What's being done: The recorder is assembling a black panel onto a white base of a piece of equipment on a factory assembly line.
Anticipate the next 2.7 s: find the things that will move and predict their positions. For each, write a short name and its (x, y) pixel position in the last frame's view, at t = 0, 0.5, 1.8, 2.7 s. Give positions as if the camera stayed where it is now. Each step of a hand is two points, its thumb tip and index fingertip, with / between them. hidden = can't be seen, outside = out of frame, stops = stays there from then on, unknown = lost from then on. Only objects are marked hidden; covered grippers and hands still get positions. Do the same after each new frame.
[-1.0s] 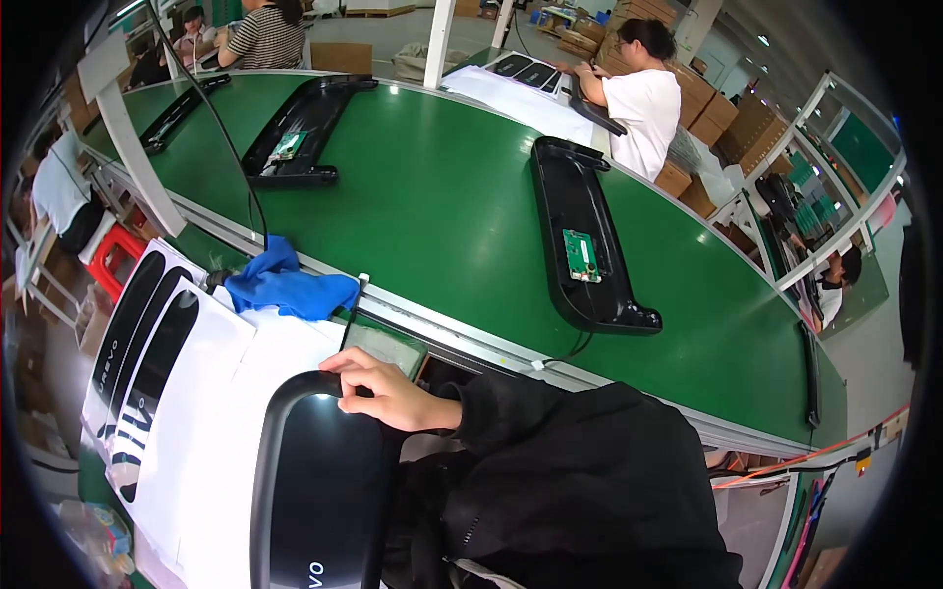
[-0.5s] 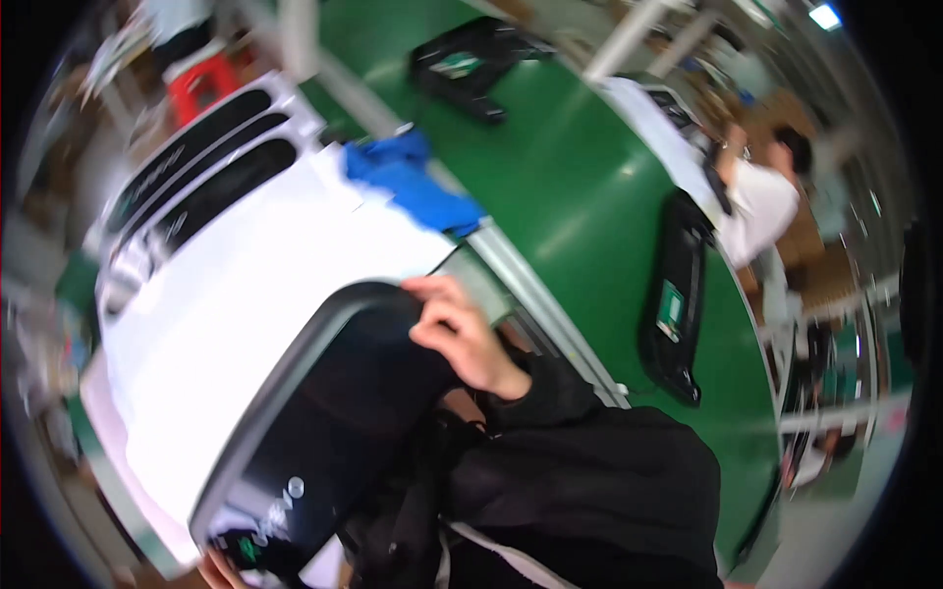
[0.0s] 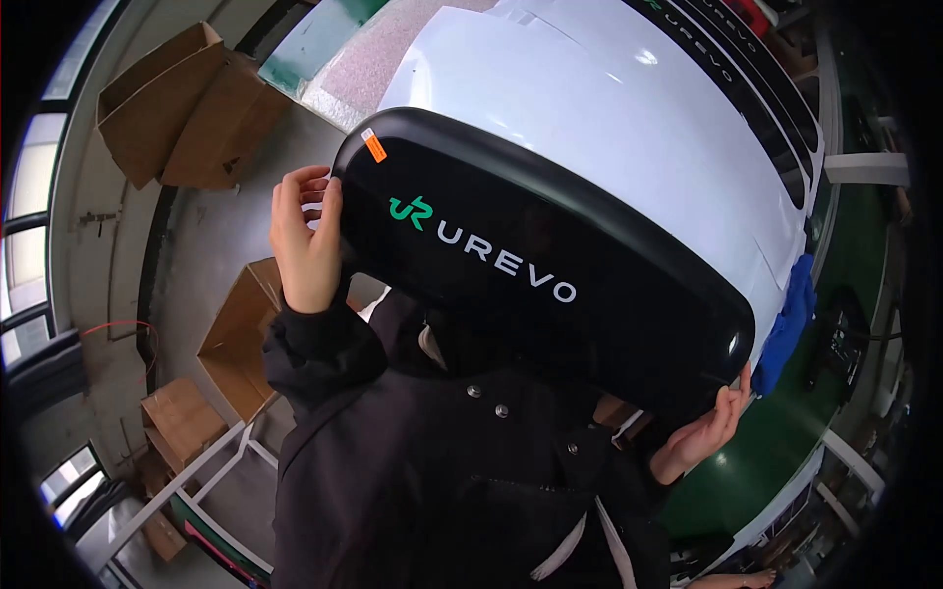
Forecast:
black UREVO console panel: (553, 258) (588, 254) (629, 289) (620, 297)
left hand: (338, 183)/(331, 175) (400, 184)/(382, 163) (351, 143)/(345, 120) (343, 126)/(334, 101)
right hand: (728, 390)/(717, 400) (747, 406)/(748, 388) (723, 392)/(716, 402) (703, 388)/(710, 405)

